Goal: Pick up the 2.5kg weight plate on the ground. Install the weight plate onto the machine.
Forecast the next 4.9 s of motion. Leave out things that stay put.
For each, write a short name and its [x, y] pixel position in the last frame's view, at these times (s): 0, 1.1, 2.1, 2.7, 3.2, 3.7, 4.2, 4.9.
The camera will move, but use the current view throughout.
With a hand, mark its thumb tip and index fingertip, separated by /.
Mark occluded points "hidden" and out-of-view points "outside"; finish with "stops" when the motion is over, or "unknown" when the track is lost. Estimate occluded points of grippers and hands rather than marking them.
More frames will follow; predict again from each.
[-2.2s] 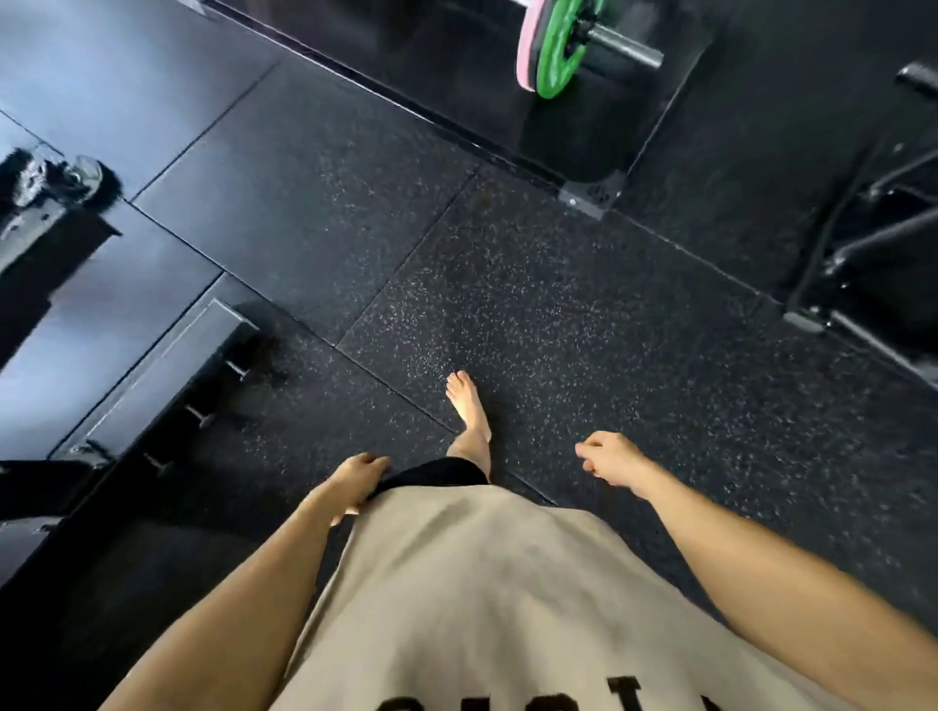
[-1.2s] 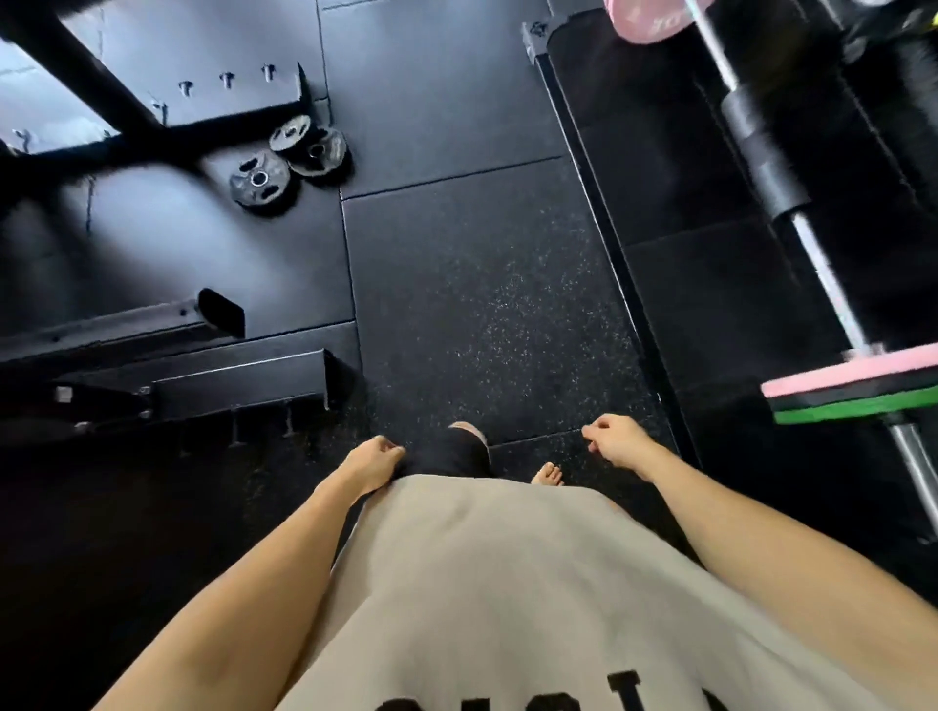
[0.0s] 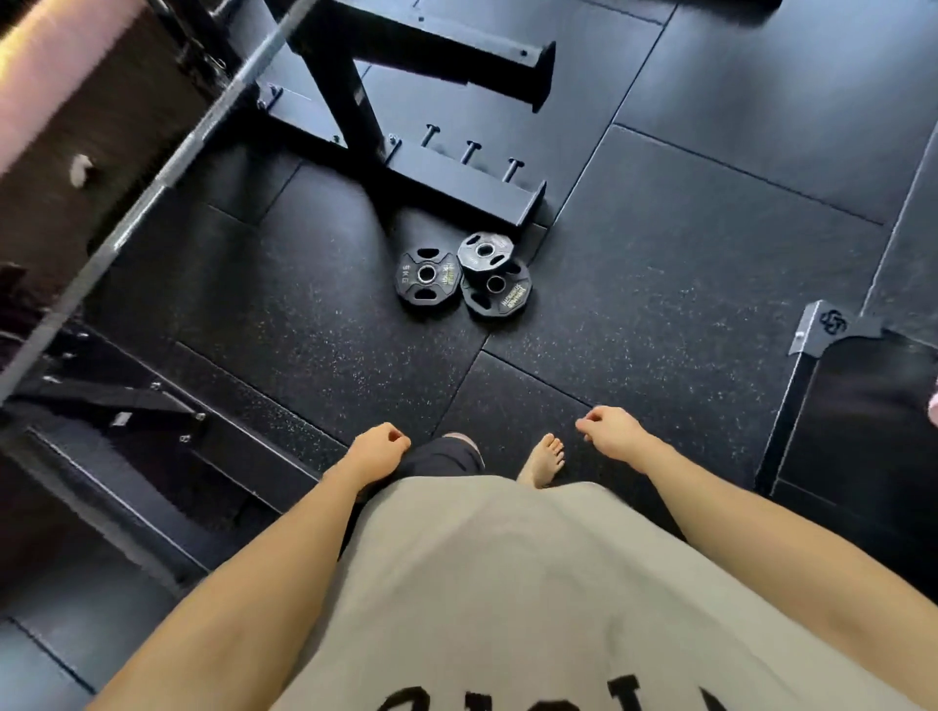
black 2.5kg weight plate: [485, 251] [485, 251] [486, 254] [474, 220] [441, 101] [398, 12] [379, 271] outside
left hand: [404, 437]/[403, 444] [422, 239]/[421, 248] [474, 237]/[461, 245] [451, 210]/[448, 224] [397, 100]/[397, 106] [312, 42]/[342, 56] [342, 389]/[373, 377] outside
right hand: [579, 420]/[582, 429] [504, 238]/[505, 243] [497, 266]/[503, 268] [495, 220]/[501, 219] [482, 92]/[480, 85] outside [309, 178]/[331, 196] outside

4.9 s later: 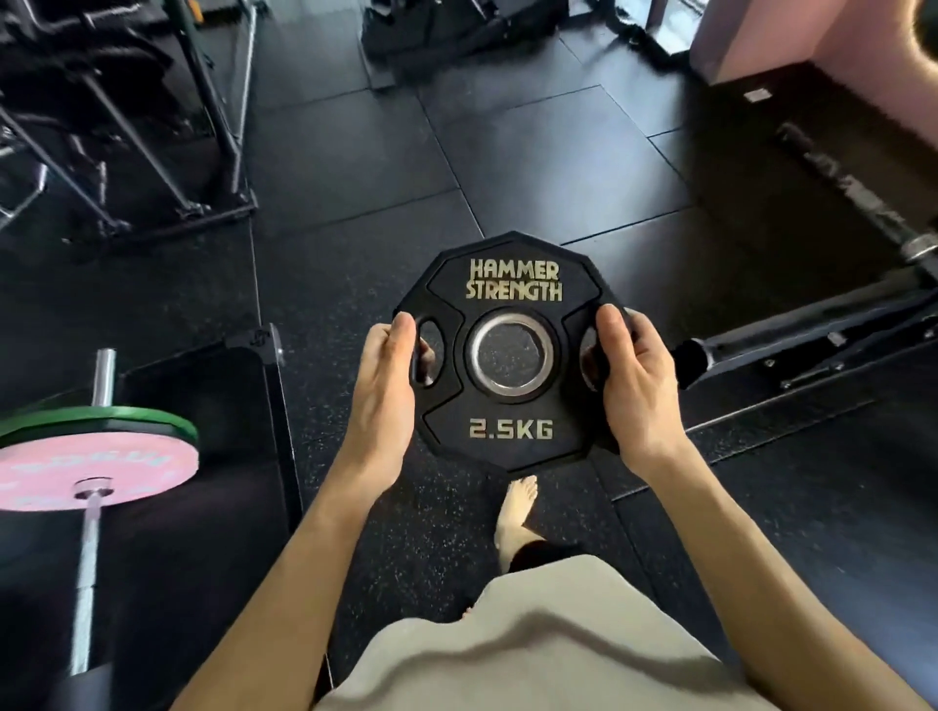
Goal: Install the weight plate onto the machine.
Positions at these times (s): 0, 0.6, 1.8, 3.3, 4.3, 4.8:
black 2.5kg weight plate: [510, 355] [485, 58] outside outside outside outside
left hand: [404, 308]/[427, 344] [416, 47]/[433, 76] outside outside outside outside
right hand: [602, 300]/[586, 316] [543, 39]/[534, 48] outside outside outside outside

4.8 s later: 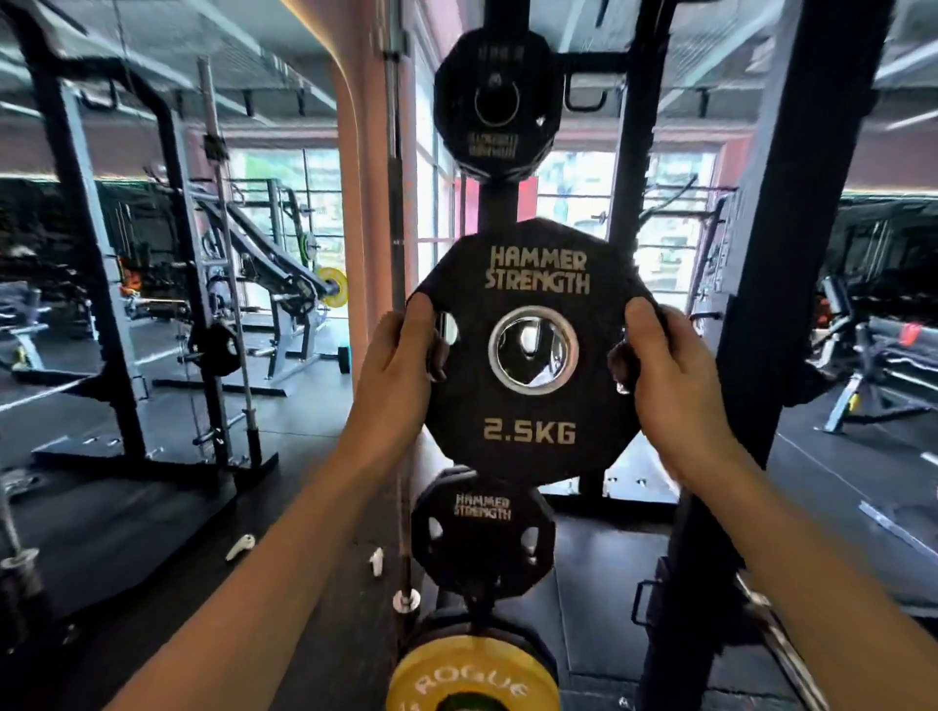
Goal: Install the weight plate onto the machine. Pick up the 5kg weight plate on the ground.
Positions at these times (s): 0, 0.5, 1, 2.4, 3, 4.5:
black 2.5kg weight plate: [533, 350] [495, 112] [495, 64] [493, 96] hidden hidden
left hand: [423, 284]/[439, 334] [408, 57]/[426, 109] [425, 4]/[443, 41] [455, 239]/[445, 255] [425, 680]/[419, 683] outside
right hand: [633, 293]/[612, 322] [584, 61]/[568, 97] [565, 15]/[553, 46] [537, 233]/[543, 259] [517, 649]/[530, 665] unknown

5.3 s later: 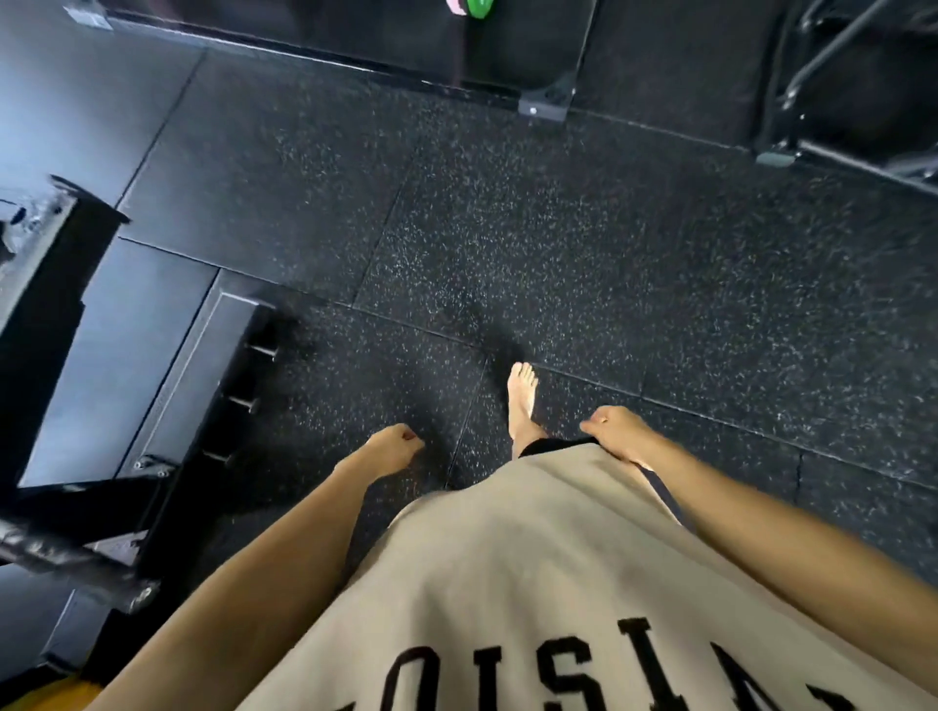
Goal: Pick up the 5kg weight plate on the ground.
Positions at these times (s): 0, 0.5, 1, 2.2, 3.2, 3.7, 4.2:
black 5kg weight plate: hidden [33, 223] [33, 223] [33, 223] [33, 223] [36, 225] [20, 209]
left hand: [419, 440]/[414, 443] [354, 279]/[352, 297] [179, 142]/[187, 162] outside [16, 222]/[26, 235] [52, 241]/[51, 254] [36, 227]/[46, 236]
right hand: [581, 424]/[587, 430] [461, 185]/[471, 189] [262, 52]/[274, 59] outside outside [18, 212]/[13, 209] outside

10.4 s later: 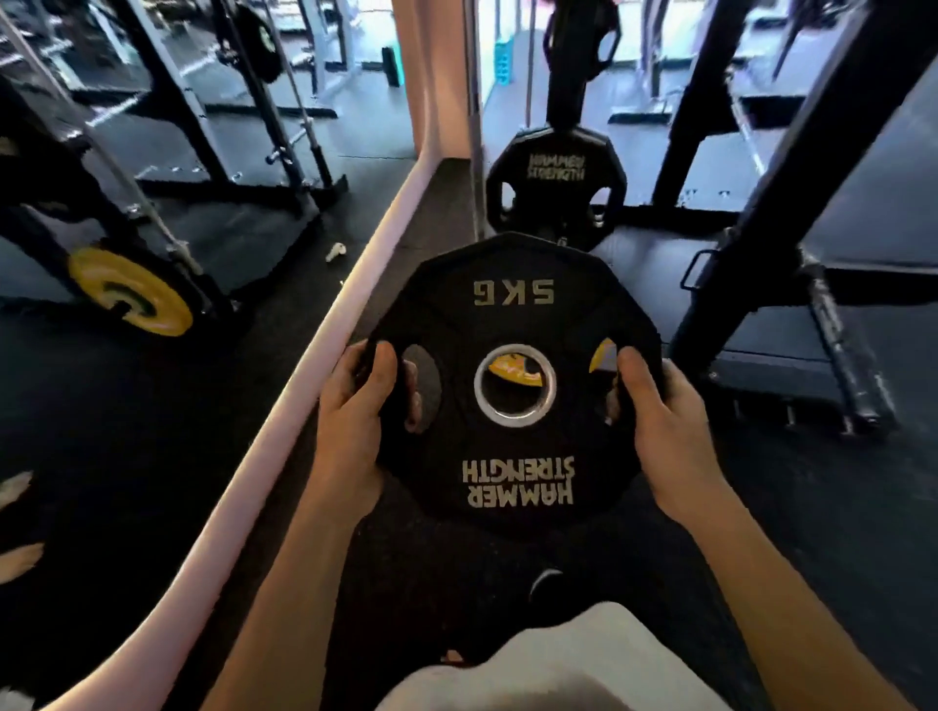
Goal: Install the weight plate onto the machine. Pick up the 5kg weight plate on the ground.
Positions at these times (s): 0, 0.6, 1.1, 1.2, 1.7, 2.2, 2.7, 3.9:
black 5kg weight plate: [514, 386] [568, 103] outside outside outside outside outside hidden
left hand: [396, 348]/[410, 352] [469, 61]/[481, 59] outside outside outside outside outside [485, 495]/[476, 496]
right hand: [628, 349]/[610, 381] [672, 67]/[652, 103] outside outside outside outside outside [609, 597]/[601, 614]

